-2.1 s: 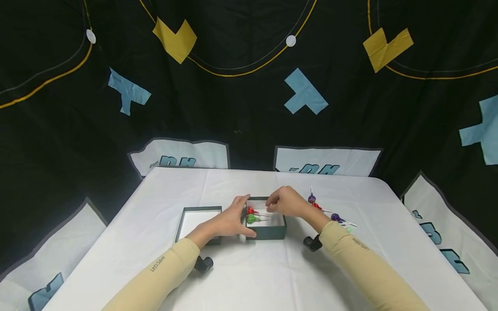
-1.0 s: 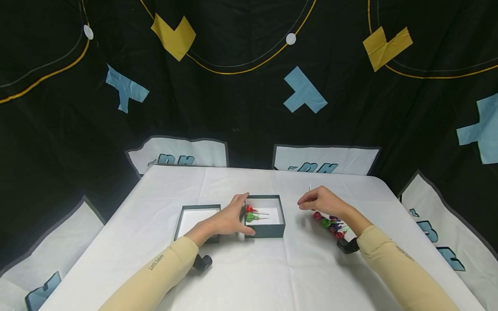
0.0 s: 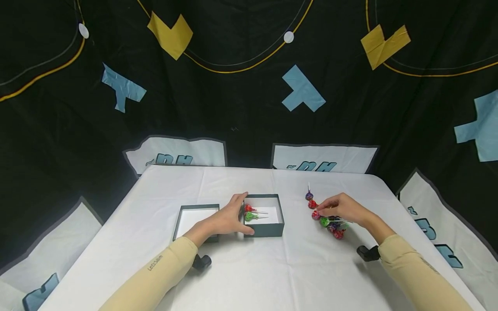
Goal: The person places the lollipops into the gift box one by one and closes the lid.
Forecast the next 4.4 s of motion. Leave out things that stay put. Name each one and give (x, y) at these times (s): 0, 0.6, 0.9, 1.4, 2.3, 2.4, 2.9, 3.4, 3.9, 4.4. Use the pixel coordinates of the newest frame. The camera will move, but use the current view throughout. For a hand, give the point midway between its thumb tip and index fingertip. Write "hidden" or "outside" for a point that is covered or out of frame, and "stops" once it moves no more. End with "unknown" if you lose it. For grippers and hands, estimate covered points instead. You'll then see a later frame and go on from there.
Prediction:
green lollipop: (324, 222) (324, 222) (324, 222) (324, 222) (324, 222) (324, 222) (325, 223) (326, 223) (326, 219) (321, 211)
right hand: (311, 210) (319, 213) (323, 215) (327, 220) (331, 224) (332, 225) (333, 227) (334, 227) (332, 223) (325, 217)

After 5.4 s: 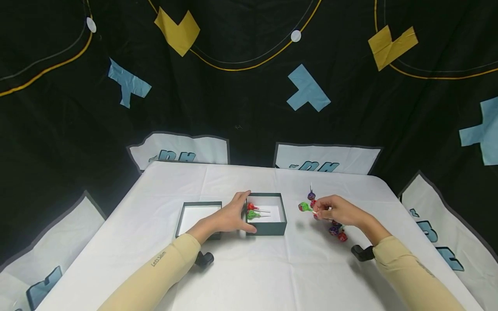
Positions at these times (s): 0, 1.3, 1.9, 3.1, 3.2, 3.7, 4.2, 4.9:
green lollipop: (303, 206) (276, 200) (266, 199) (254, 212) (254, 213) (252, 215) (252, 218) (252, 219)
right hand: (310, 214) (280, 208) (271, 207) (261, 215) stops

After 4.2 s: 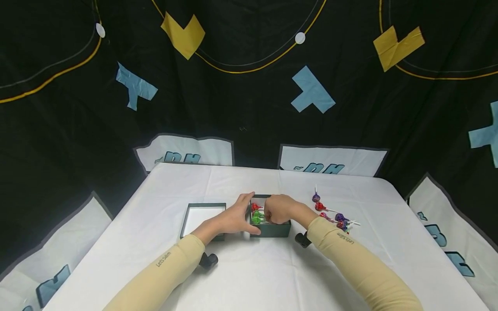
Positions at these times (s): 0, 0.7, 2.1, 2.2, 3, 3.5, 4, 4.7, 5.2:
right hand: (263, 221) (263, 219) (271, 210) (272, 210) (295, 210) (313, 213) (325, 215) (337, 217) (343, 219)

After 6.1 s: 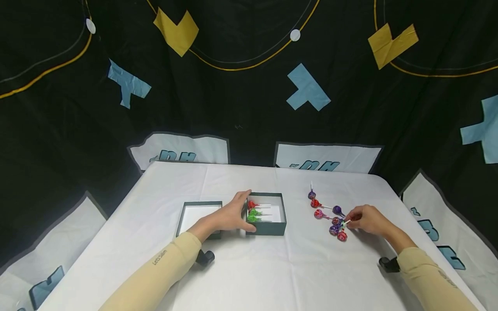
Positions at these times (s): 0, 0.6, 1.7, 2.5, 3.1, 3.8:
purple and red lollipop: (334, 230) (333, 230) (334, 226) (334, 222) (332, 218) (329, 214)

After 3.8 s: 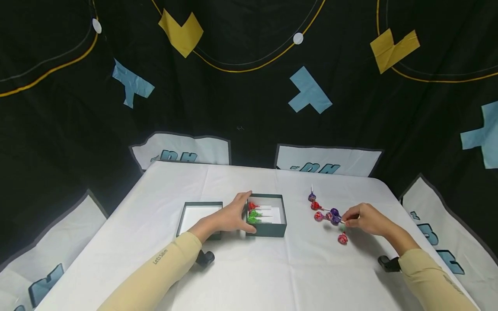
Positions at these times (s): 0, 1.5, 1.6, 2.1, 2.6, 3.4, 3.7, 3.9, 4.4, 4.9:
purple and red lollipop: (329, 216) (310, 208) (308, 208) (301, 206) (290, 204) (271, 201) (267, 200) (262, 201) (257, 210) (254, 216)
right hand: (336, 223) (315, 215) (313, 214) (306, 214) (295, 211) (276, 209) (272, 208) (268, 209) (263, 217) (262, 220)

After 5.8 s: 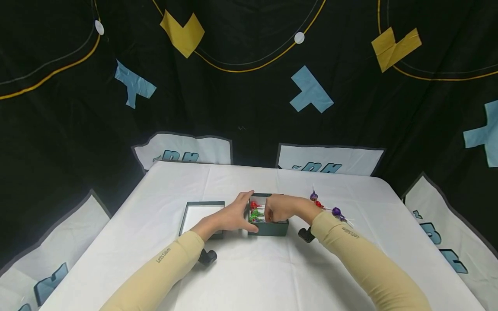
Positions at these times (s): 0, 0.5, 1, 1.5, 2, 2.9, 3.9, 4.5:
right hand: (264, 221) (263, 222) (263, 222) (262, 222) (261, 221) (282, 199) (308, 197) (315, 200)

